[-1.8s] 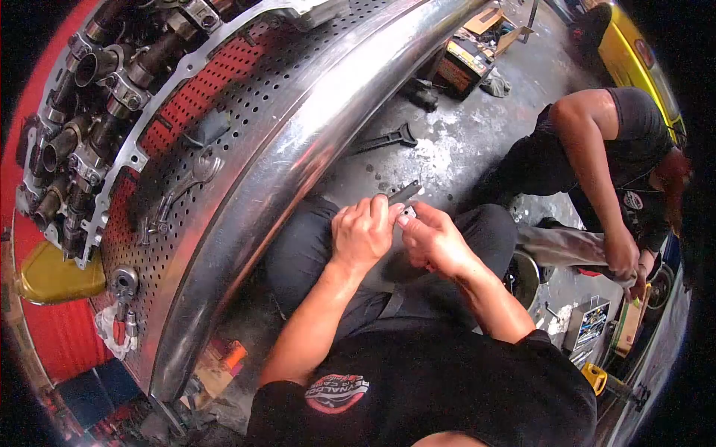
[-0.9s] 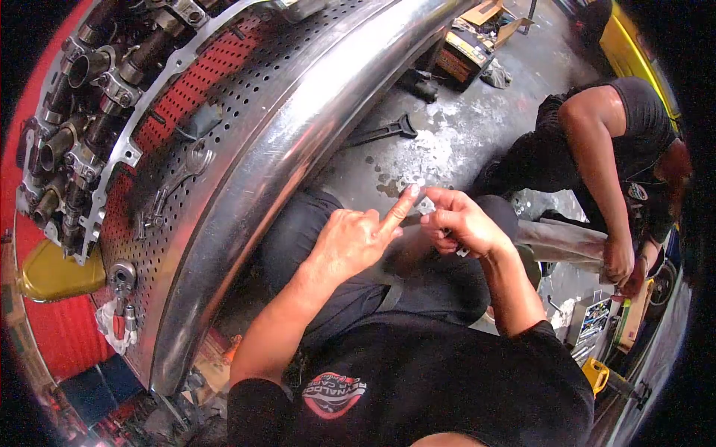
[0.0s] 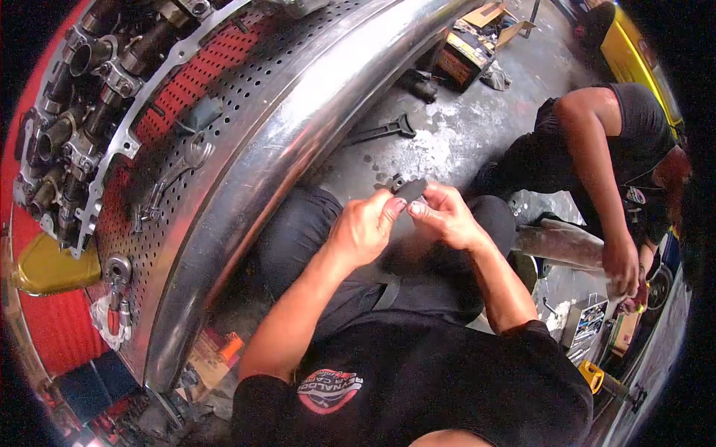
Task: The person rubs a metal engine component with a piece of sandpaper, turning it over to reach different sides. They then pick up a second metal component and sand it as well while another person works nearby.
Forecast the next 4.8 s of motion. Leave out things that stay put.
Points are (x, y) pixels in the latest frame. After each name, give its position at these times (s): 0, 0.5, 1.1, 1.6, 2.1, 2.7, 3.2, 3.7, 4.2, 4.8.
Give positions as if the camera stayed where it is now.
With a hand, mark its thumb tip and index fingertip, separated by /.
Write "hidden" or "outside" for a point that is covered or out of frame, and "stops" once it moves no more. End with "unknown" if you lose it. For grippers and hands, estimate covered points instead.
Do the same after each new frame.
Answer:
silver camshaft bearing cap: (417, 206) (413, 205) (416, 211) (413, 210) (415, 222) (407, 210) (412, 222) (410, 224) (413, 219) (420, 221)
dark gray rolled sandpaper: (407, 193) (401, 191) (375, 188) (396, 194) (404, 213) (392, 196) (399, 212) (397, 208) (395, 198) (410, 198)
left hand: (403, 203)/(391, 207) (394, 202)/(382, 206) (371, 205)/(374, 216) (389, 208)/(377, 205) (386, 213)/(390, 238) (386, 207)/(374, 207) (386, 220)/(386, 240) (387, 219)/(381, 228) (380, 196)/(371, 197) (402, 210)/(390, 213)
right hand: (409, 206)/(402, 200) (404, 209)/(409, 212) (410, 218)/(398, 205) (411, 207)/(410, 217) (411, 219)/(401, 218) (400, 215)/(396, 211) (401, 230)/(389, 197) (398, 239)/(390, 197) (403, 226)/(409, 220) (407, 230)/(412, 214)

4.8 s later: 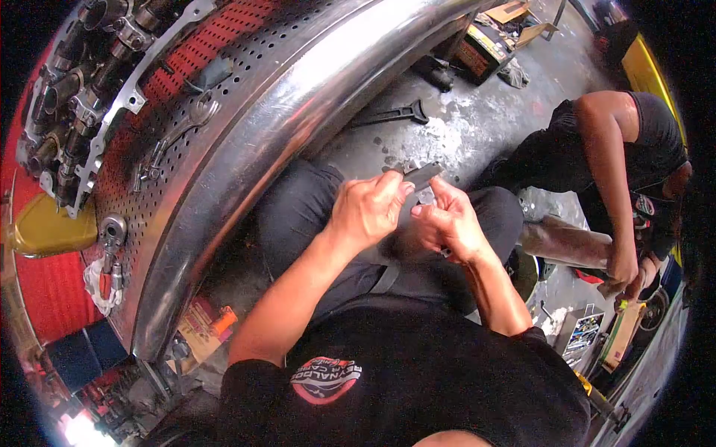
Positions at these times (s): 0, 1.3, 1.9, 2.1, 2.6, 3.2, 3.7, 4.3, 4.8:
silver camshaft bearing cap: (427, 201) (426, 207) (437, 185) (437, 184) (438, 197) (435, 189) (442, 192) (441, 191) (437, 187)
dark gray rolled sandpaper: (418, 177) (416, 183) (435, 217) (439, 212) (443, 232) (448, 217) (452, 219) (451, 217) (446, 207)
left hand: (410, 188)/(397, 190) (408, 194)/(397, 188) (425, 228)/(415, 212) (428, 223)/(418, 210) (429, 239)/(427, 236) (437, 223)/(431, 224) (443, 223)/(432, 232) (441, 218)/(428, 231) (433, 216)/(422, 212)
right hand: (414, 209)/(420, 193) (418, 208)/(422, 202) (454, 162)/(425, 160) (451, 163)/(423, 150) (444, 164)/(413, 149) (434, 144)/(414, 143) (438, 147)/(423, 150) stops

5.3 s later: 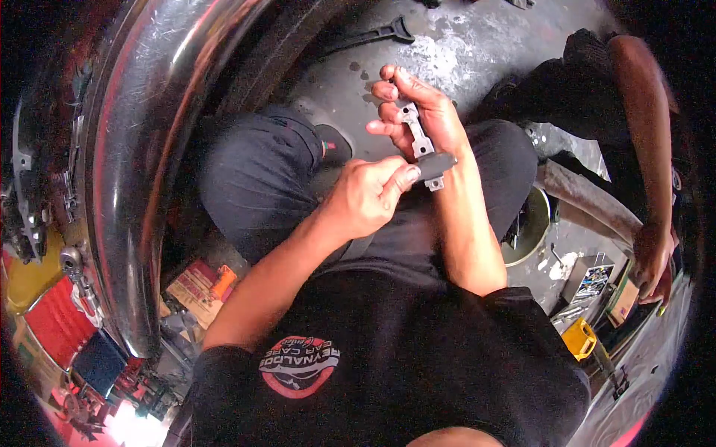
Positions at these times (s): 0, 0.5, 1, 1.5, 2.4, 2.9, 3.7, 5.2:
silver camshaft bearing cap: (416, 132) (429, 126) (422, 127) (418, 121) (421, 125) (416, 118) (407, 123) (392, 122)
dark gray rolled sandpaper: (432, 167) (350, 93) (438, 166) (435, 155) (433, 160) (426, 144) (401, 130) (401, 159)
left hand: (415, 173)/(402, 187) (347, 121)/(334, 113) (420, 168)/(408, 184) (418, 160)/(404, 161) (414, 165)/(404, 179) (411, 158)/(390, 155) (388, 140)/(370, 133) (383, 165)/(375, 179)
right hand: (407, 71)/(388, 74) (424, 78)/(413, 81) (419, 67)/(397, 67) (411, 68)/(393, 69) (410, 66)/(377, 66) (408, 70)/(388, 70) (397, 82)/(388, 85) (374, 72)/(359, 78)

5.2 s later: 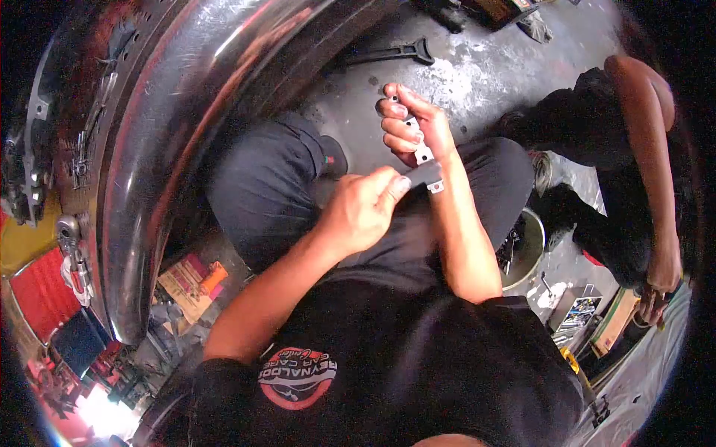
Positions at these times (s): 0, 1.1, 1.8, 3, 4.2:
dark gray rolled sandpaper: (421, 175) (422, 156) (434, 234) (382, 118) (411, 203)
left hand: (404, 178)/(393, 192) (407, 170)/(397, 161) (417, 206)/(408, 236) (367, 118)/(358, 114) (394, 206)/(391, 228)
right hand: (406, 90)/(391, 93) (411, 92)/(403, 93) (413, 87)/(402, 88) (412, 96)/(406, 97) (404, 92)/(394, 92)

